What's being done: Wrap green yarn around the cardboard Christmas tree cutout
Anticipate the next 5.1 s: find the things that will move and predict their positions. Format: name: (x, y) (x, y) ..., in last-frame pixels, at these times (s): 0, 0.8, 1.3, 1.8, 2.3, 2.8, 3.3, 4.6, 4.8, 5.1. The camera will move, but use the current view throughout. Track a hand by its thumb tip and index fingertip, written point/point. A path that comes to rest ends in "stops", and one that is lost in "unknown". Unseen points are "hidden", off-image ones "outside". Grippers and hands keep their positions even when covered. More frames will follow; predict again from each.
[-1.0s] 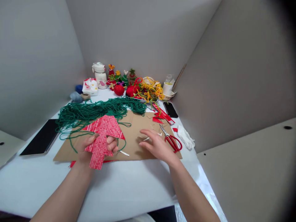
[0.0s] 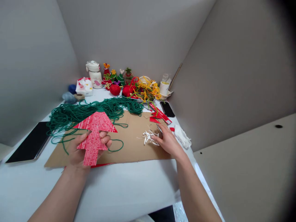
red cardboard Christmas tree cutout: (94, 136) (99, 136) (106, 137) (113, 142) (106, 140) (115, 144) (119, 153) (115, 152) (115, 152) (113, 147)
left hand: (88, 135)/(95, 132) (93, 133)/(99, 133) (102, 134)/(107, 135) (108, 139)/(114, 138) (105, 136)/(106, 139) (112, 138)/(119, 141) (117, 147)/(127, 146) (111, 148)/(126, 142) (111, 148)/(122, 148) (110, 144)/(118, 148)
right hand: (154, 136)/(157, 124) (174, 138)/(177, 137) (147, 136)/(145, 129) (130, 122)/(121, 127) (136, 130)/(129, 132) (141, 135)/(137, 139) (136, 136)/(135, 139) (134, 138)/(130, 145) (133, 139)/(131, 145) (132, 139)/(134, 142)

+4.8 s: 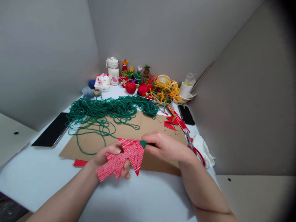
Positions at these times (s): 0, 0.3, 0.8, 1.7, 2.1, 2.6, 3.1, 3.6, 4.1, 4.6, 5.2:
red cardboard Christmas tree cutout: (123, 158) (122, 153) (125, 149) (129, 158) (129, 159) (126, 160) (125, 157) (124, 148) (126, 147) (128, 146) (129, 148)
left hand: (120, 152)/(131, 155) (119, 147)/(126, 154) (123, 144)/(130, 151) (127, 152)/(139, 152) (127, 153)/(139, 152) (126, 156)/(141, 145) (122, 153)/(139, 141) (121, 144)/(131, 145) (124, 143)/(130, 145) (127, 146)/(133, 149) (128, 147)/(136, 134)
right hand: (144, 147)/(141, 153) (144, 147)/(145, 151) (150, 143)/(147, 144) (147, 144)/(145, 146) (145, 146)/(145, 146) (143, 145)/(144, 148) (140, 148)/(141, 150) (146, 131)/(144, 138) (141, 131)/(143, 135) (143, 127)/(141, 128) (139, 129)/(140, 132)

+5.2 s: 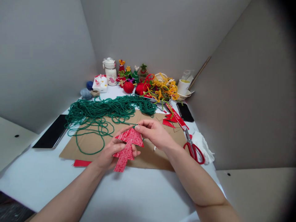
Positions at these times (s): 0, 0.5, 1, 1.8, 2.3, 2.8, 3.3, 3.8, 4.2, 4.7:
red cardboard Christmas tree cutout: (127, 146) (128, 145) (126, 145) (129, 158) (127, 160) (122, 148) (118, 142) (126, 151) (128, 156) (126, 155)
left hand: (126, 145)/(133, 132) (125, 145)/(133, 146) (124, 139)/(131, 139) (127, 151)/(137, 153) (126, 154)/(139, 154) (120, 144)/(128, 146) (119, 138)/(121, 140) (125, 146)/(132, 152) (127, 151)/(136, 155) (123, 151)/(129, 157)
right hand: (136, 127)/(137, 130) (142, 130)/(139, 130) (150, 131)/(145, 135) (147, 144)/(145, 146) (144, 146)/(144, 147) (139, 140)/(139, 144) (146, 140)/(144, 141) (149, 139)/(144, 142) (145, 141)/(143, 144) (144, 140)/(139, 143)

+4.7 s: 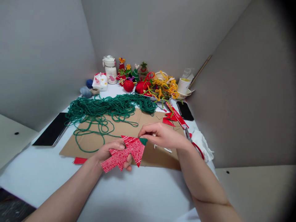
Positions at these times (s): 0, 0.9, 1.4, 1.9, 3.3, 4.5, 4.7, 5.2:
red cardboard Christmas tree cutout: (126, 152) (119, 141) (124, 142) (128, 152) (126, 145) stops
left hand: (123, 149)/(129, 154) (117, 137)/(123, 139) (125, 137)/(129, 139) (128, 145)/(137, 152) (125, 141)/(133, 140) stops
right hand: (144, 137)/(139, 141) (143, 138)/(142, 140) (147, 134)/(142, 138) (144, 136)/(142, 138) (146, 132)/(140, 127) (142, 127)/(138, 127) (141, 128)/(141, 130) (142, 127)/(140, 130)

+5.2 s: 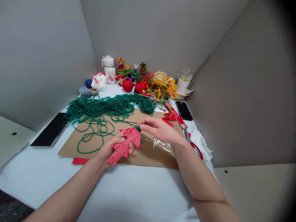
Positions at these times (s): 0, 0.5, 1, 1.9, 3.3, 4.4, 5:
red cardboard Christmas tree cutout: (126, 144) (126, 143) (123, 138) (126, 136) (134, 142) (126, 140) (128, 137)
left hand: (125, 139)/(131, 140) (125, 140)/(131, 140) (120, 136)/(126, 136) (127, 138)/(129, 128) (125, 136)/(136, 135) (123, 138)/(130, 141) (126, 136)/(130, 135)
right hand: (140, 126)/(139, 130) (140, 126)/(136, 127) (138, 125)/(132, 126) (140, 124)/(136, 125) (141, 125)/(142, 127) (138, 124)/(139, 132) (141, 126)/(137, 127)

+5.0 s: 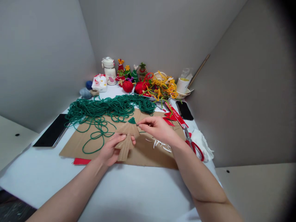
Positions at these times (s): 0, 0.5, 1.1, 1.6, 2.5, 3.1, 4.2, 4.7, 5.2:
red cardboard Christmas tree cutout: (128, 137) (129, 136) (130, 134) (133, 133) (127, 140) (126, 138) (128, 156) (127, 155) (125, 150)
left hand: (126, 136)/(130, 135) (130, 137)/(128, 130) (130, 139)/(128, 129) (126, 136)/(123, 126) (124, 140)/(131, 141) (123, 136)/(128, 136) (128, 147)/(137, 150) (125, 149)/(139, 144) (122, 145)/(136, 138)
right hand: (140, 126)/(137, 127) (141, 126)/(138, 128) (139, 125)/(138, 133) (143, 123)/(145, 127) (141, 125)/(141, 133) (148, 129)/(143, 131) (143, 138)/(141, 140) (141, 139)/(139, 141) unknown

